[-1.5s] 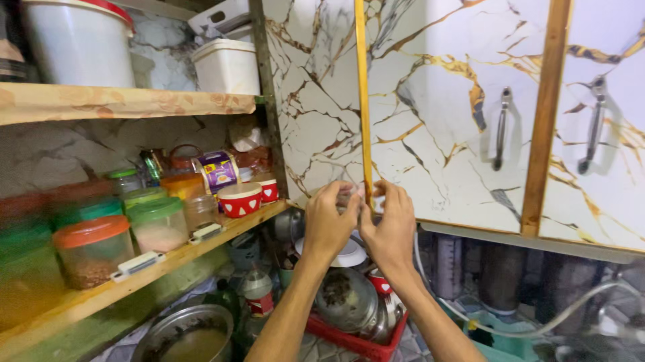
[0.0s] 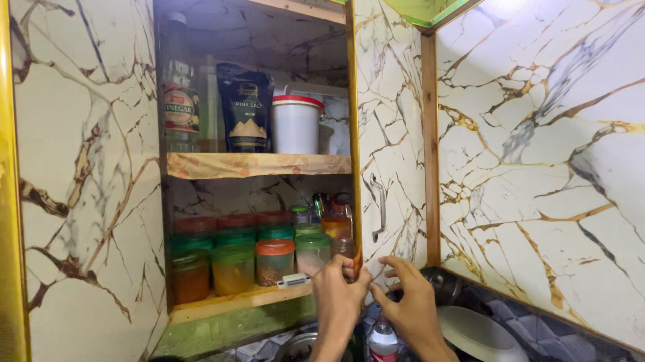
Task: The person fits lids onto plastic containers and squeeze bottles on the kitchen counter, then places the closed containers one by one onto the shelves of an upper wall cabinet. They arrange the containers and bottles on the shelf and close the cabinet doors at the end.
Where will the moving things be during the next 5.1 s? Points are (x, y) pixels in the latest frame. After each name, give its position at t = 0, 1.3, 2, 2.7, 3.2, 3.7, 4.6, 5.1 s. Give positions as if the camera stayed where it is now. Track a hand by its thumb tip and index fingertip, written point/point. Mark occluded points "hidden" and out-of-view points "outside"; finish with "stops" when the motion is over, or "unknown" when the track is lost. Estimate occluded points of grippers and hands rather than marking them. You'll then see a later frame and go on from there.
marble-patterned cabinet door with metal handle: (390, 141) (375, 158) (404, 195) stops
marble-patterned cabinet door with gold trim: (86, 176) (86, 176) (86, 176) (143, 227) (168, 215) (237, 204) (278, 208) (278, 206)
left hand: (366, 268)/(355, 267) (337, 257)/(331, 254) (284, 326)/(274, 311) outside outside (327, 356)/(317, 355) (333, 283)/(326, 284) (330, 280)/(322, 280)
right hand: (373, 287)/(380, 259) (350, 288)/(350, 253) (310, 321)/(318, 307) outside outside (335, 331)/(338, 319) (338, 259)/(342, 256) (333, 262)/(352, 259)

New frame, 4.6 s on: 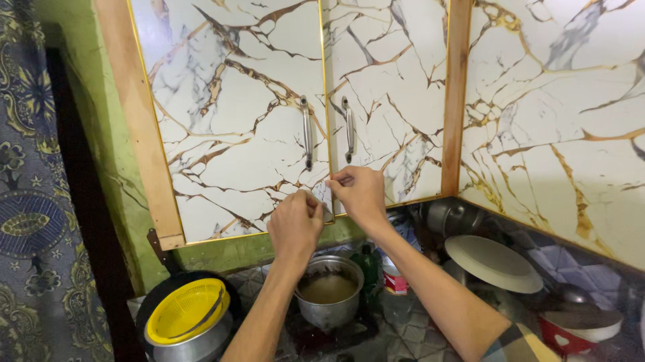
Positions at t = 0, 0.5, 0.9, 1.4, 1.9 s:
marble-patterned cabinet door with gold trim: (239, 113) (237, 109) (209, 246) stops
left hand: (320, 207)/(312, 208) (319, 204)/(309, 204) (321, 245)/(309, 227) outside outside
right hand: (327, 181)/(332, 178) (324, 185)/(345, 182) (332, 240)/(345, 221) outside outside

